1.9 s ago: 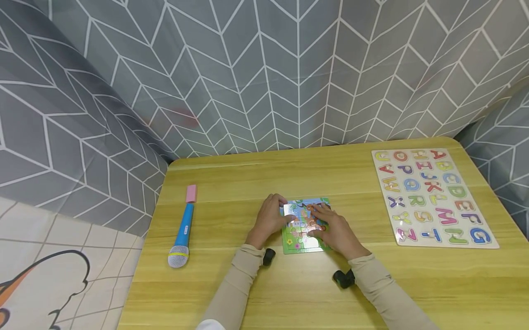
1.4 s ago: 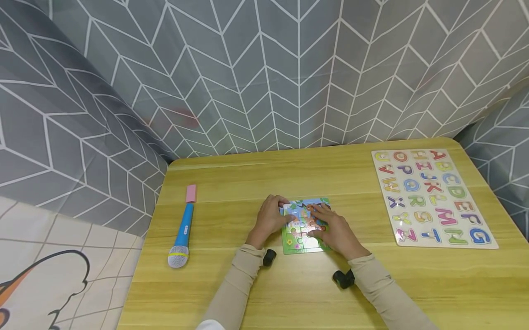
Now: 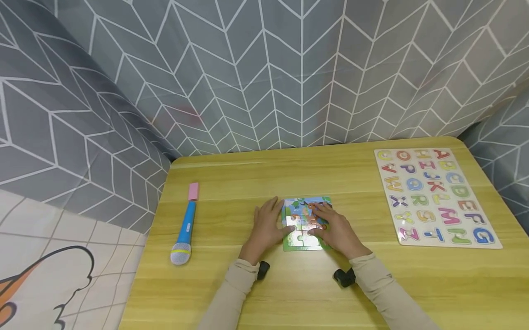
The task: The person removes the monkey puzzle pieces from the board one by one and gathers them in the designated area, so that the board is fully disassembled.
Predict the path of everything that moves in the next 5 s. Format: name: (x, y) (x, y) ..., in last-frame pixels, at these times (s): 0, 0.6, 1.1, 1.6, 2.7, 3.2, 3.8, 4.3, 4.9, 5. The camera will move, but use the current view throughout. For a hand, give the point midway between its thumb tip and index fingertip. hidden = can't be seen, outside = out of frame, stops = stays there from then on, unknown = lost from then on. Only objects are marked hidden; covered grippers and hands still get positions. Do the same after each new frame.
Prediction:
right hand: (309, 221) (306, 215) (293, 204) (290, 205) (292, 205) (291, 204) (288, 205) (290, 205) (290, 206) (294, 201)

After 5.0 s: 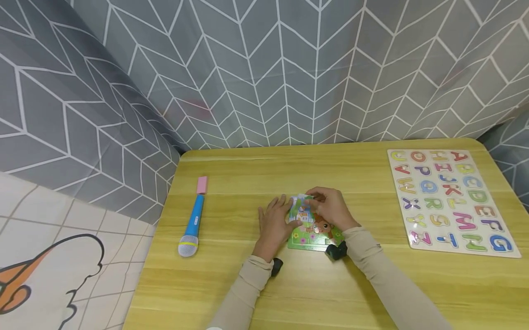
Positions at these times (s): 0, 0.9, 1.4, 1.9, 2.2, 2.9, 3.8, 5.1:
corner puzzle piece with leaves and house roof: (305, 206) (352, 204) (350, 210) stops
left hand: (295, 211) (293, 211) (291, 212) (291, 213) (292, 217) (291, 223) unknown
right hand: (303, 199) (356, 196) (353, 203) (347, 203) (332, 209) (325, 210) (307, 206) (306, 208)

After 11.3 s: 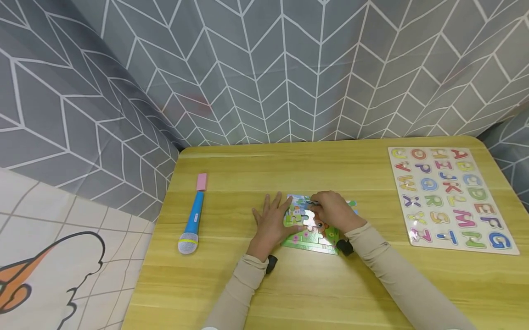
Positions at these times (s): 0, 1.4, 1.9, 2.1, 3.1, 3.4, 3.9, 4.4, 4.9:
square monkey puzzle board: (311, 225) (310, 224) (309, 223) (309, 223) (308, 224) (305, 225) (299, 225) stops
corner puzzle piece with leaves and house roof: (351, 205) (351, 205) (351, 205) (351, 205) (350, 207) (344, 205) (339, 204) (331, 204) hidden
blue puzzle piece with branch and monkey tail: (312, 204) (349, 192) (372, 206) (371, 210) (365, 207) (360, 206) (355, 205) (364, 208) (364, 208)
right hand: (308, 212) (353, 187) (378, 200) (378, 203) (353, 208) (349, 207) (340, 204) (322, 204) (309, 208)

